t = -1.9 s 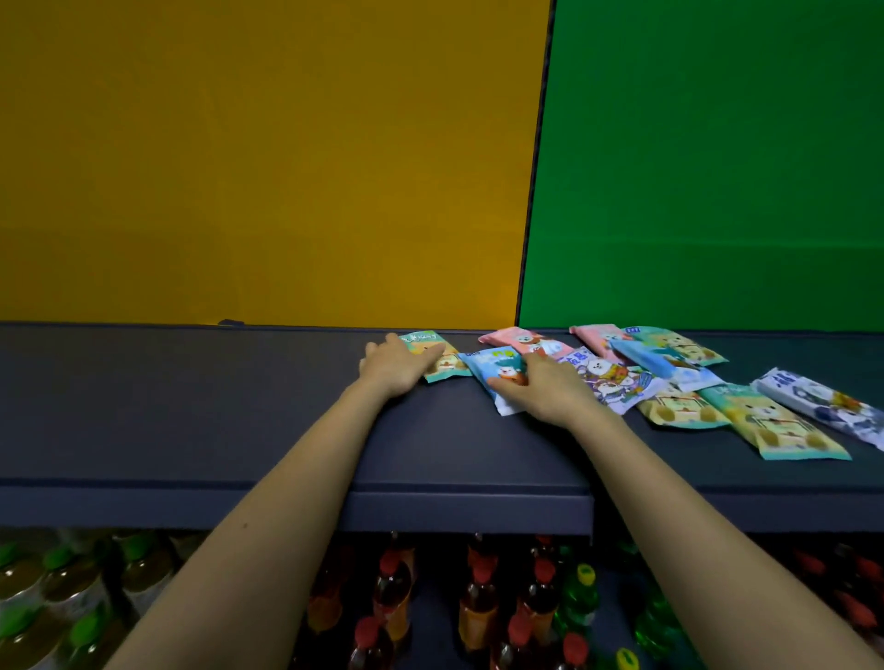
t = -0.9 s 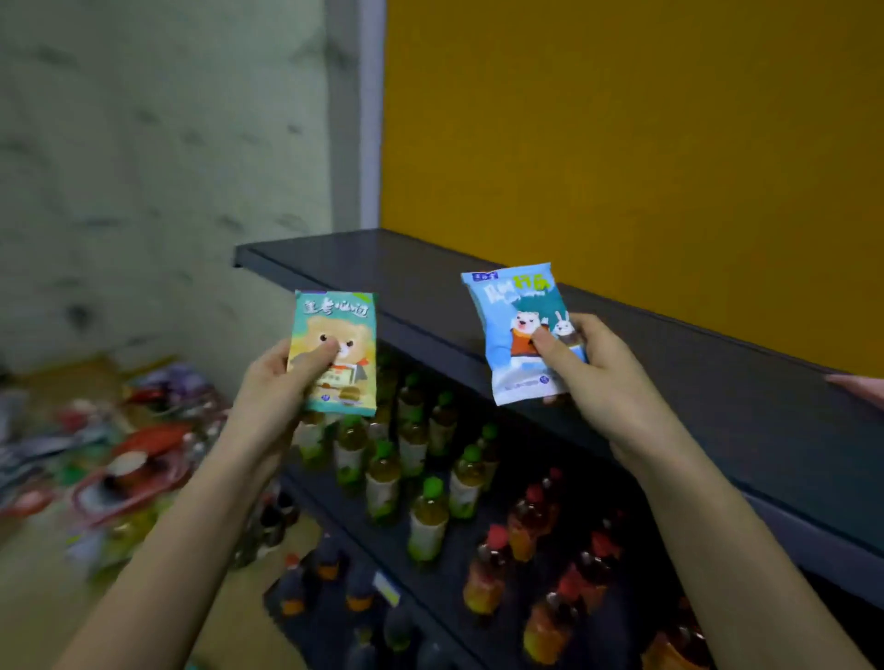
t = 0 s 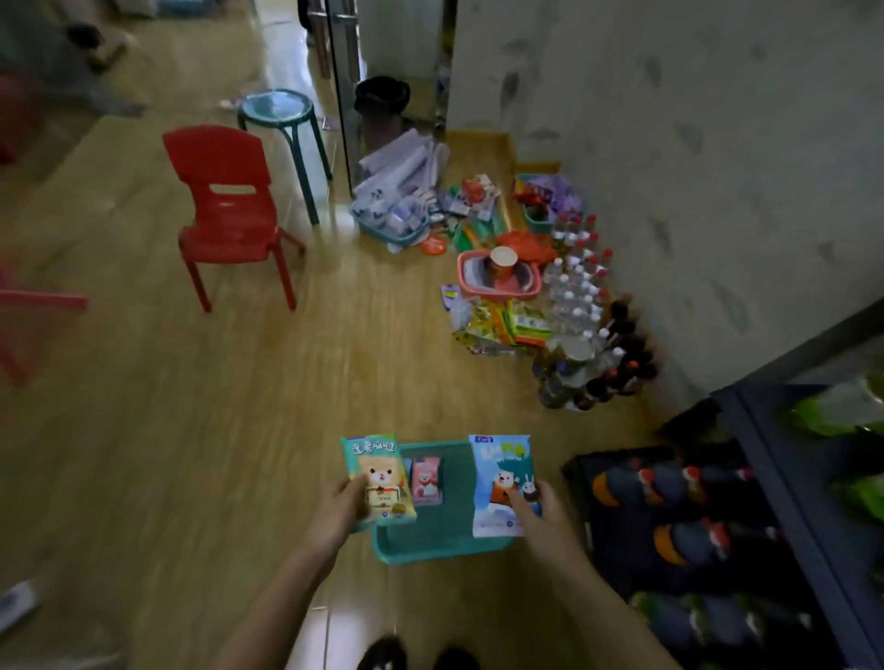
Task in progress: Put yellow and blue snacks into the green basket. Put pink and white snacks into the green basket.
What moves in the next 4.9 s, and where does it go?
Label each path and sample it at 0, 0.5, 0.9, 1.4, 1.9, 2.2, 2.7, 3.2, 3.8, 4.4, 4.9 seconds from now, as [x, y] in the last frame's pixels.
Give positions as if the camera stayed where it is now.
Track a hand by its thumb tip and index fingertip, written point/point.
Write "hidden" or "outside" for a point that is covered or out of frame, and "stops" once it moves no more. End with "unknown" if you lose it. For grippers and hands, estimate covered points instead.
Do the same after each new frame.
yellow and teal bear snack pack: [378, 481] [392, 492] [396, 475] stops
blue bear snack pack: [504, 485] [443, 485] [425, 480] stops
left hand: [366, 477]/[383, 488] [385, 491]/[387, 497] [388, 482]/[388, 480] [387, 416]/[387, 418] [541, 295]/[525, 294] outside unknown
right hand: [510, 490]/[509, 482] [446, 489]/[450, 484] [428, 490]/[437, 477] [510, 438]/[504, 431] outside unknown

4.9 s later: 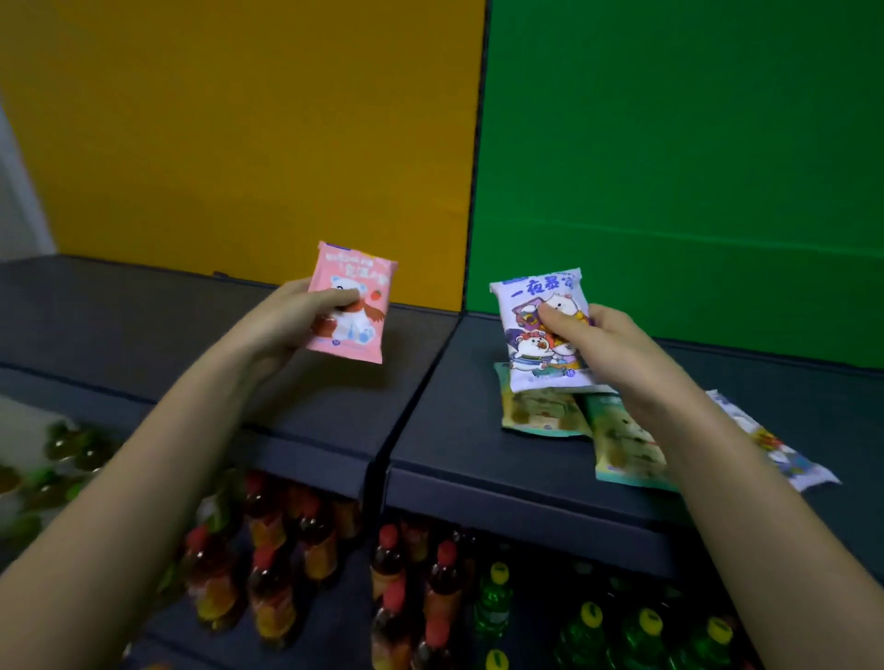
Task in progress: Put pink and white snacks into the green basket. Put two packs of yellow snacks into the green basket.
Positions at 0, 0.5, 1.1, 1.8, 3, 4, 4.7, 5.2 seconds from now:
pink bear snack pack: [351, 303] outside hidden outside outside outside stops
white cartoon snack pack: [547, 332] outside outside outside outside stops
left hand: [357, 294]/[361, 294] outside unknown
right hand: [527, 303]/[527, 333] outside outside outside outside outside outside [641, 542]/[658, 505]

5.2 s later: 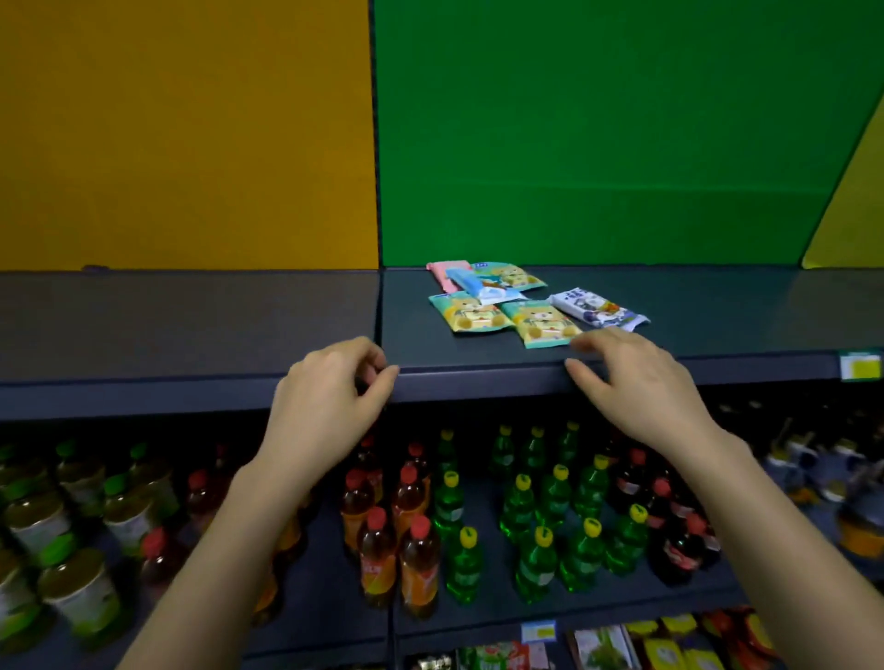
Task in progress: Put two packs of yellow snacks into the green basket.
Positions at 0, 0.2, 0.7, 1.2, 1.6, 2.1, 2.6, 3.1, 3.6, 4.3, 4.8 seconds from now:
yellow and teal bear snack pack: [470, 312] [470, 312] [478, 314] [446, 304] [304, 404] hidden hidden hidden outside outside outside
yellow and teal bear snack pack: [541, 323] [541, 323] [531, 319] [568, 302] [483, 312] outside hidden outside outside outside outside
left hand: [396, 362]/[386, 365] [448, 303]/[428, 307] [497, 307]/[441, 288] [461, 303]/[430, 302] [316, 395]/[295, 393] unknown
right hand: [568, 354]/[571, 339] [551, 309]/[565, 324] [511, 316]/[548, 318] [565, 289]/[584, 293] [470, 295]/[472, 299] outside unknown

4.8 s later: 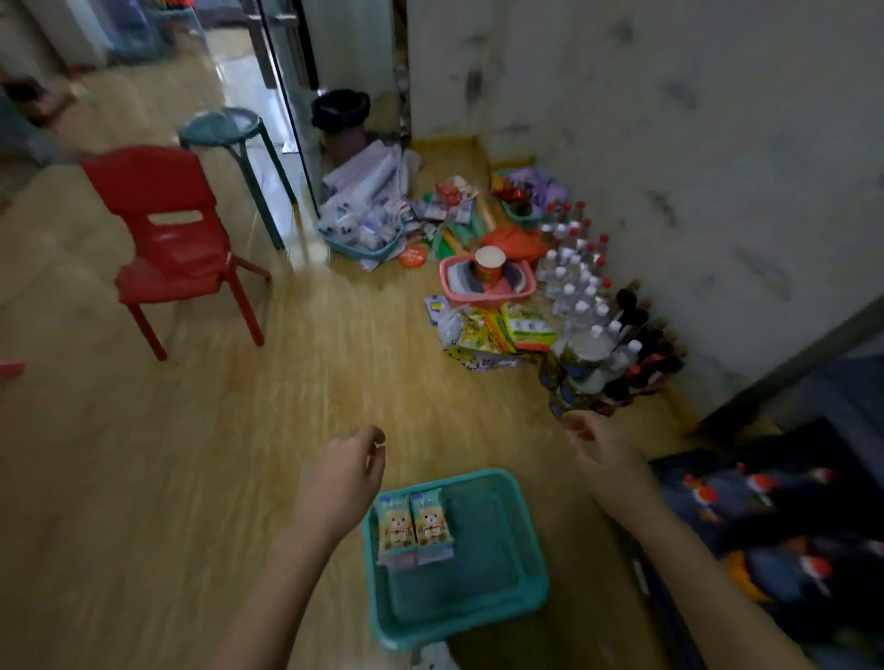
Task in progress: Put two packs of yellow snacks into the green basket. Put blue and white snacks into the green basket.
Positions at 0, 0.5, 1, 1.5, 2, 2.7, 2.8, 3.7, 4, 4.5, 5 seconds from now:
left hand: [385, 440]/[388, 428] [485, 250]/[447, 246] unknown

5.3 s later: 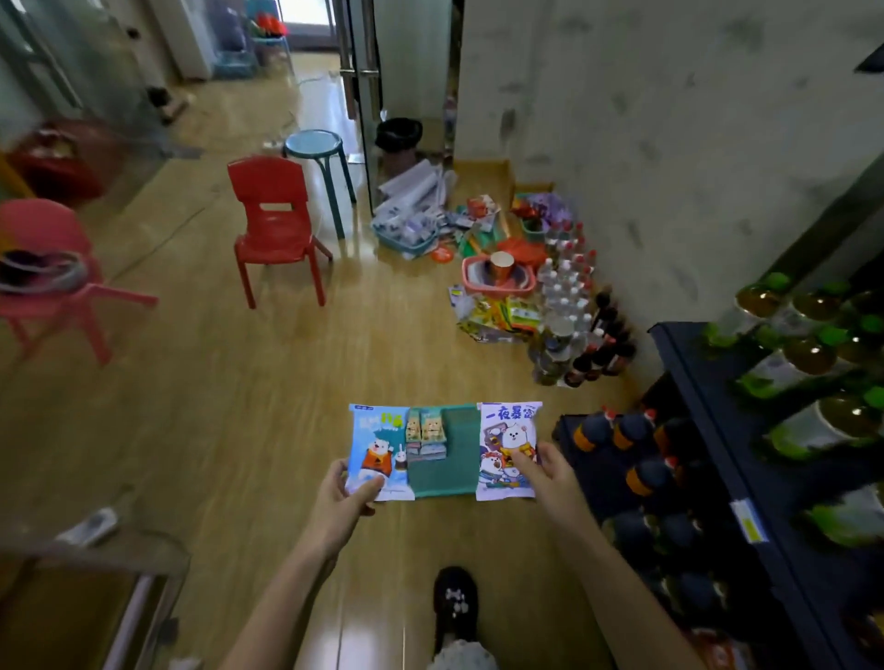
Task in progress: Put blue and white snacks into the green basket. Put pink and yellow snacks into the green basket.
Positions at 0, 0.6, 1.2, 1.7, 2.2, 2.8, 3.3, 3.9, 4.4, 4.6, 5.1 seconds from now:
blue bear snack pack: [380, 452] [403, 400] [409, 420] stops
white cartoon snack pack: [508, 450] [454, 395] [431, 422] stops
left hand: [384, 478]/[378, 466] [404, 410]/[401, 404] [409, 428]/[404, 427] [400, 414]/[393, 412] [430, 274]/[426, 274] [606, 250]/[596, 247] outside unknown
right hand: [509, 453]/[506, 448] [453, 394]/[457, 394] [430, 423]/[440, 419] [446, 417]/[453, 410] [557, 308]/[559, 300] outside unknown

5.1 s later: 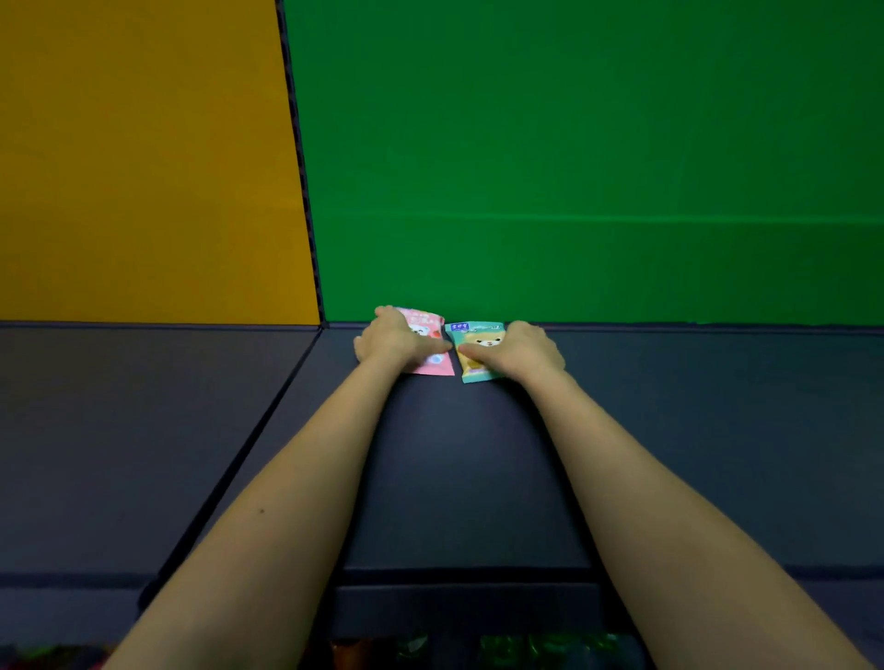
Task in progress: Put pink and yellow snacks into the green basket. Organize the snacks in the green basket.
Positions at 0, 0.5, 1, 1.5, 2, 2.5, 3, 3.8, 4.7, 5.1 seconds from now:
pink bear snack pack: [425, 343] [273, 351] hidden hidden hidden hidden outside outside outside outside
yellow and teal bear snack pack: [478, 351] [437, 338] outside hidden hidden outside outside outside outside outside
left hand: [451, 339]/[389, 323] [295, 341]/[284, 330] unknown
right hand: [461, 343]/[505, 336] [433, 339]/[426, 345] outside unknown

